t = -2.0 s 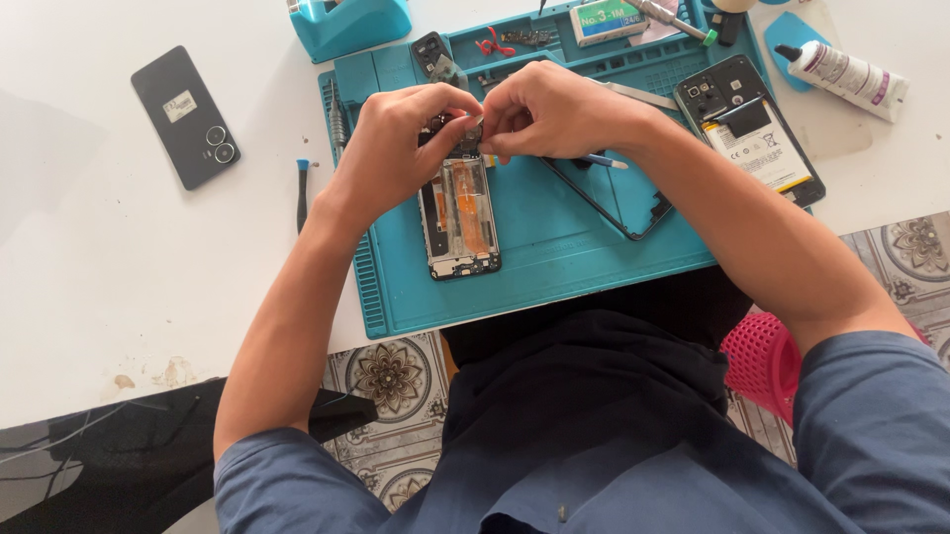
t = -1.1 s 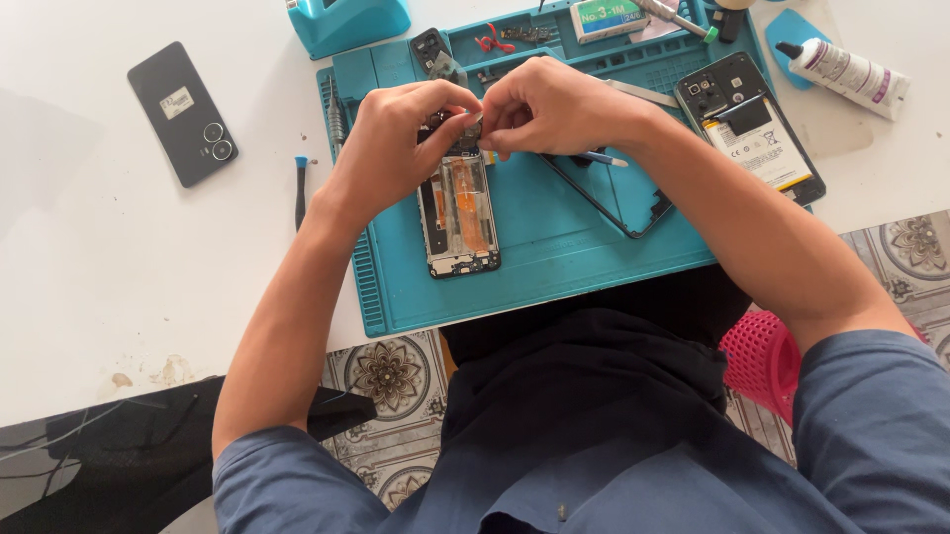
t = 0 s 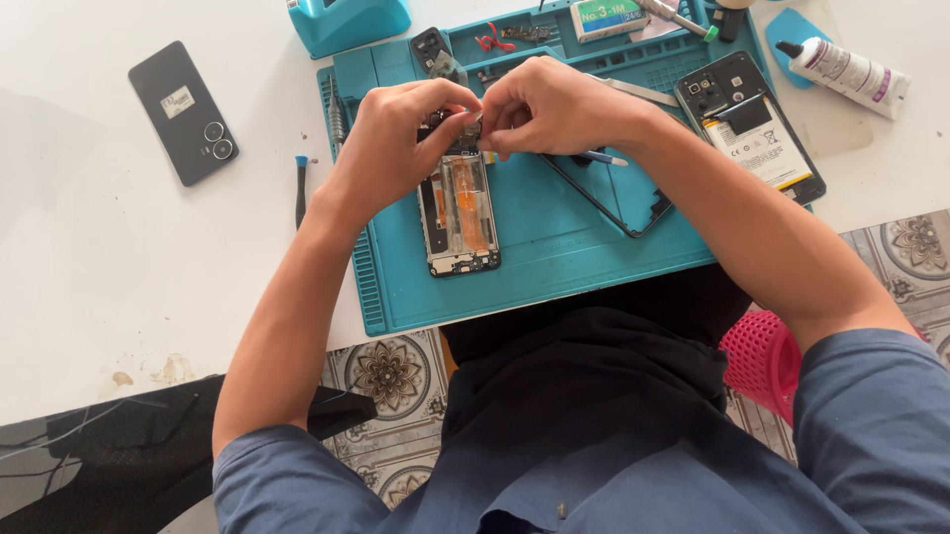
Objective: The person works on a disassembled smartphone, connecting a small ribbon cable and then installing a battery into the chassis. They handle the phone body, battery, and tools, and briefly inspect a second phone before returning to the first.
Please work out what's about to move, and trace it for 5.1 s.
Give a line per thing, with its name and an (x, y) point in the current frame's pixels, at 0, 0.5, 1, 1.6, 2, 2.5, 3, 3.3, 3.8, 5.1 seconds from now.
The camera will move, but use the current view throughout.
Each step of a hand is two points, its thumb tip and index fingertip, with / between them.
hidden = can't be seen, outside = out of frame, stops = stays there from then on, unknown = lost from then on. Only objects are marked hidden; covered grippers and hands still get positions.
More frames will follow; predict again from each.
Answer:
open smartphone chassis with orange ribbon cables: (456, 196) (452, 196) (458, 192) (449, 191) (442, 187) (438, 183) (441, 186) (440, 183) (443, 180) (429, 177)
left hand: (474, 119)/(474, 102) (472, 119)/(472, 105) (478, 118)/(478, 104) (465, 112)/(467, 99) (458, 109)/(460, 96) (453, 103)/(453, 92) (457, 109)/(457, 98) (456, 104)/(456, 95) (460, 102)/(460, 93) (442, 101)/(444, 86)
right hand: (485, 147)/(489, 143) (481, 146)/(487, 144) (486, 139)/(488, 139) (483, 139)/(483, 139) (474, 136)/(477, 136) (470, 132)/(471, 130) (470, 137)/(473, 134) (471, 134)/(472, 131) (475, 135)/(479, 130) (460, 132)/(463, 129)

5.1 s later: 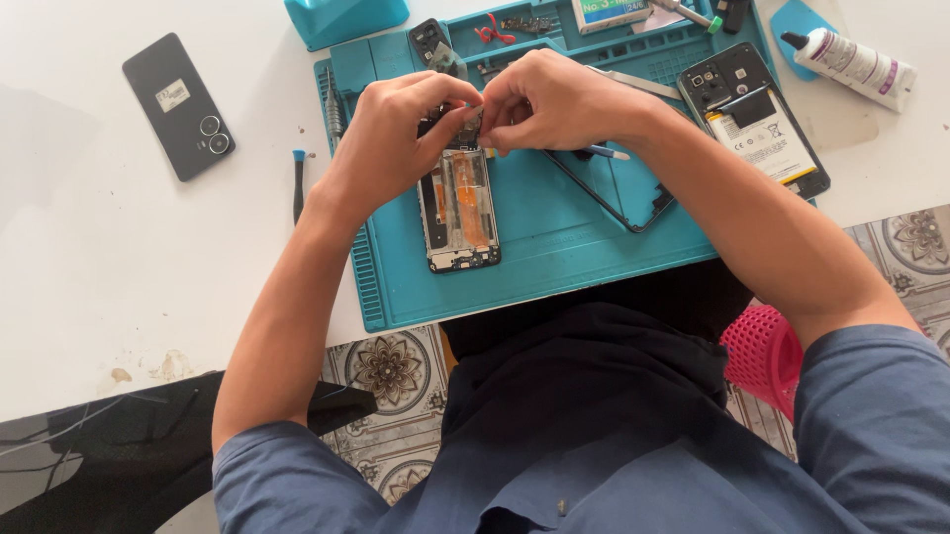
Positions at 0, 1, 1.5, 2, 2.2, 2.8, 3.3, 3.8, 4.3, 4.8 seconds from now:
open smartphone chassis with orange ribbon cables: (456, 190) (448, 193) (442, 190) (427, 189) (421, 189) (408, 186) (442, 175) (447, 173) (446, 171) (454, 172)
left hand: (473, 112)/(475, 96) (464, 116)/(473, 95) (460, 118)/(466, 97) (447, 113)/(451, 95) (442, 116)/(446, 99) (430, 115)/(429, 101) (461, 115)/(461, 103) (466, 113)/(466, 100) (464, 110)/(464, 95) (473, 110)/(473, 94)
right hand: (488, 143)/(491, 139) (478, 142)/(485, 138) (471, 140)/(478, 138) (458, 136)/(463, 137) (452, 138)/(456, 136) (441, 138)/(449, 144) (473, 135)/(479, 139) (475, 132)/(477, 137) (474, 130)/(474, 131) (483, 125)/(482, 132)

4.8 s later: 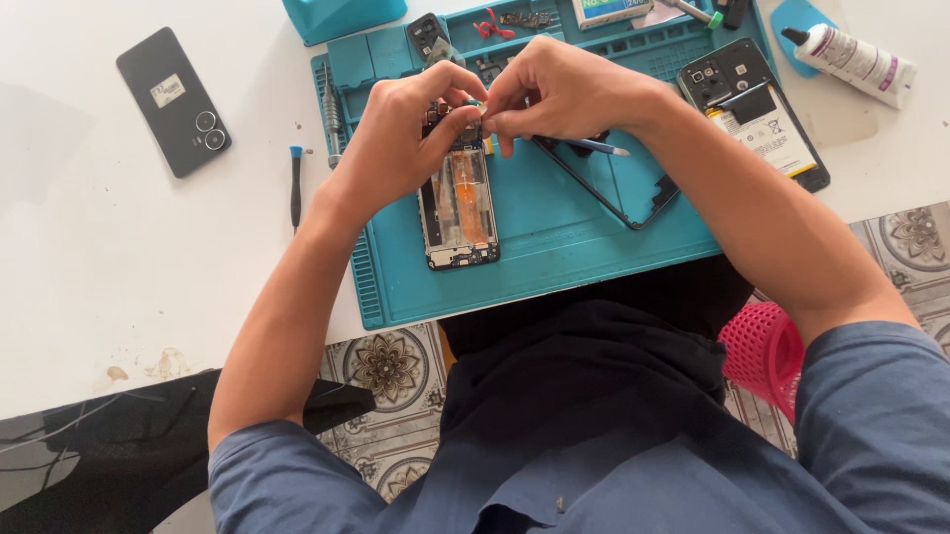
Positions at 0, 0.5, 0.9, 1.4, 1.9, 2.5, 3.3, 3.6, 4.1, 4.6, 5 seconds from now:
open smartphone chassis with orange ribbon cables: (454, 185) (455, 184) (454, 180) (439, 157) (430, 149) (426, 147) (426, 148) (443, 161) (451, 167) (453, 163) (448, 156)
left hand: (478, 111)/(478, 91) (480, 108)/(480, 90) (477, 107)/(477, 90) (457, 96)/(454, 77) (440, 89)/(434, 76) (422, 100)/(418, 97) (426, 112)/(418, 97) (437, 128)/(429, 112) (446, 137)/(433, 122) (446, 130)/(430, 112) (444, 119)/(428, 100)
right hand: (489, 129)/(487, 137) (495, 126)/(491, 136) (491, 128)/(487, 133) (449, 114)/(458, 112) (446, 109)/(456, 107) (442, 112)/(445, 105) (441, 114)/(436, 96) (455, 138)/(450, 108) (453, 172)/(454, 113) (458, 163)/(466, 104) (454, 156)/(461, 96)

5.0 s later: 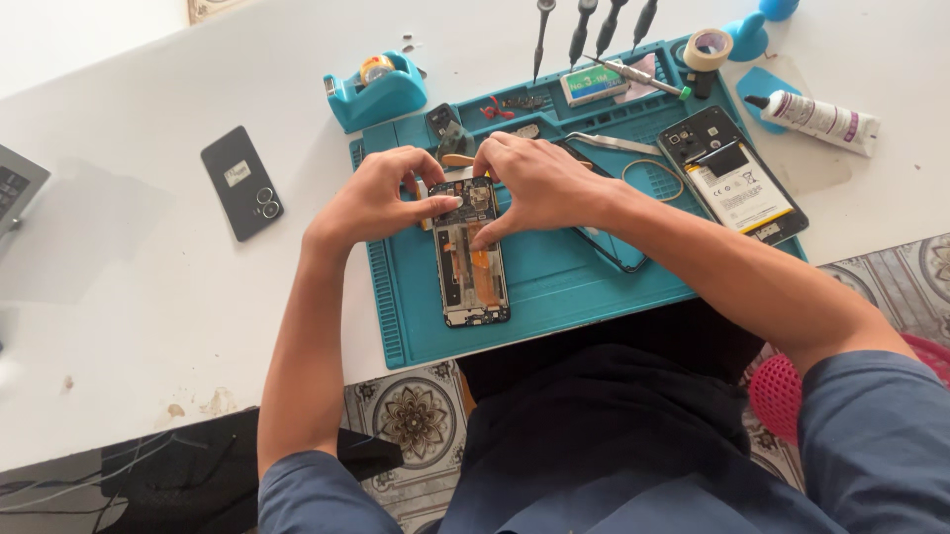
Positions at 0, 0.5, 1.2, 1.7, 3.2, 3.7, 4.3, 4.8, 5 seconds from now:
open smartphone chassis with orange ribbon cables: (469, 251) (456, 231) (456, 206) (452, 210) (467, 167) (463, 160) (433, 147) stops
left hand: (462, 206)/(442, 182) (439, 148)/(443, 170) (430, 130)/(426, 143) (428, 138)/(420, 149) (435, 114)/(451, 123) (424, 111)/(480, 110) (362, 99)/(414, 69) (362, 99)/(380, 49) (361, 103)/(383, 54)
right hand: (477, 252)/(485, 174) (458, 226)/(465, 151) (456, 150)/(442, 136) (449, 140)/(443, 125) (477, 133)/(470, 104) (474, 123)/(459, 91) (440, 216)/(451, 104) (458, 208)/(421, 149) (470, 214)/(419, 146)

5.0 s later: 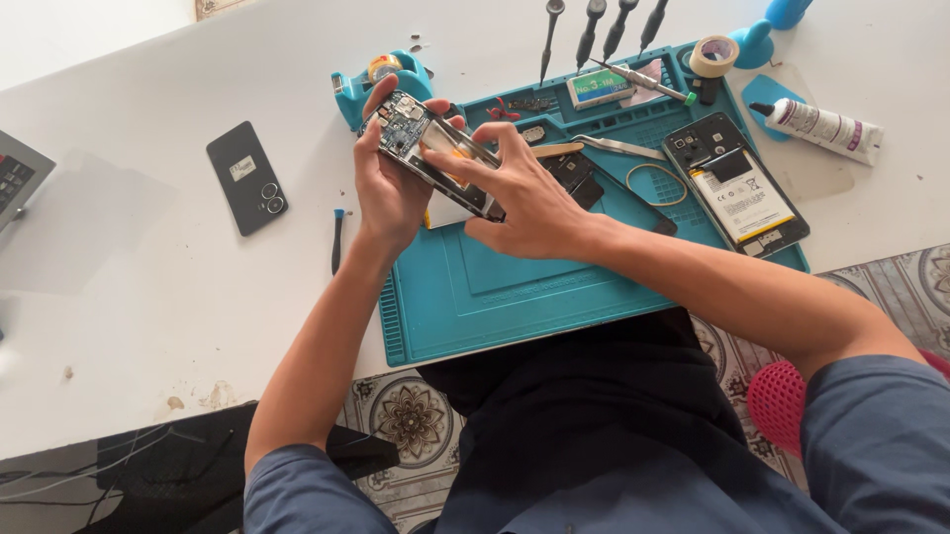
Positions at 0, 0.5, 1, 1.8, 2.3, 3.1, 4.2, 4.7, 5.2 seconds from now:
left hand: (370, 113)/(392, 63) (380, 86)/(432, 105) (408, 111)/(410, 78) (411, 121)/(423, 85) (412, 120)/(423, 83) (412, 117)/(423, 79) (412, 120)/(424, 84) (411, 123)/(425, 86) (401, 129)/(417, 90)
right hand: (477, 224)/(428, 156) (479, 217)/(427, 145) (485, 229)/(423, 144) (489, 237)/(426, 149) (487, 237)/(423, 150) (474, 227)/(464, 151) (484, 238)/(423, 149) (486, 234)/(420, 154) (481, 233)/(417, 160)

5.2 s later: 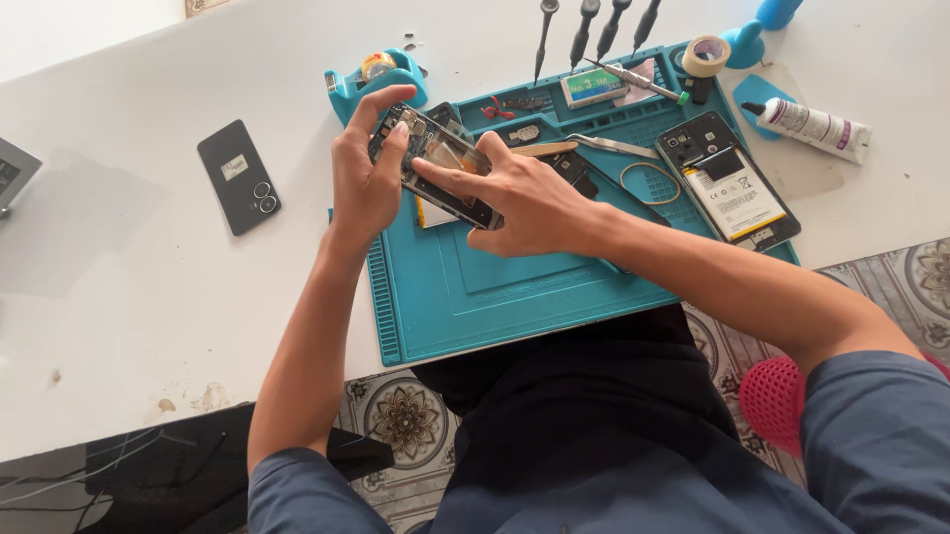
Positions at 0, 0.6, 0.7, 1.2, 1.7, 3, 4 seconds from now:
open smartphone chassis with orange ribbon cables: (438, 165) (436, 168) (440, 165) (438, 172) (440, 169) (468, 164) (468, 161)
left hand: (396, 128)/(412, 89) (400, 129)/(411, 88) (411, 125)/(419, 97) (429, 130)/(417, 109) (431, 130)/(414, 109) (450, 163)/(440, 150) (450, 155)/(443, 146)
right hand: (477, 232)/(412, 159) (470, 233)/(411, 153) (479, 230)/(415, 155) (473, 231)/(439, 131) (480, 227)/(448, 124) (534, 200)/(477, 105) (530, 196)/(477, 106)

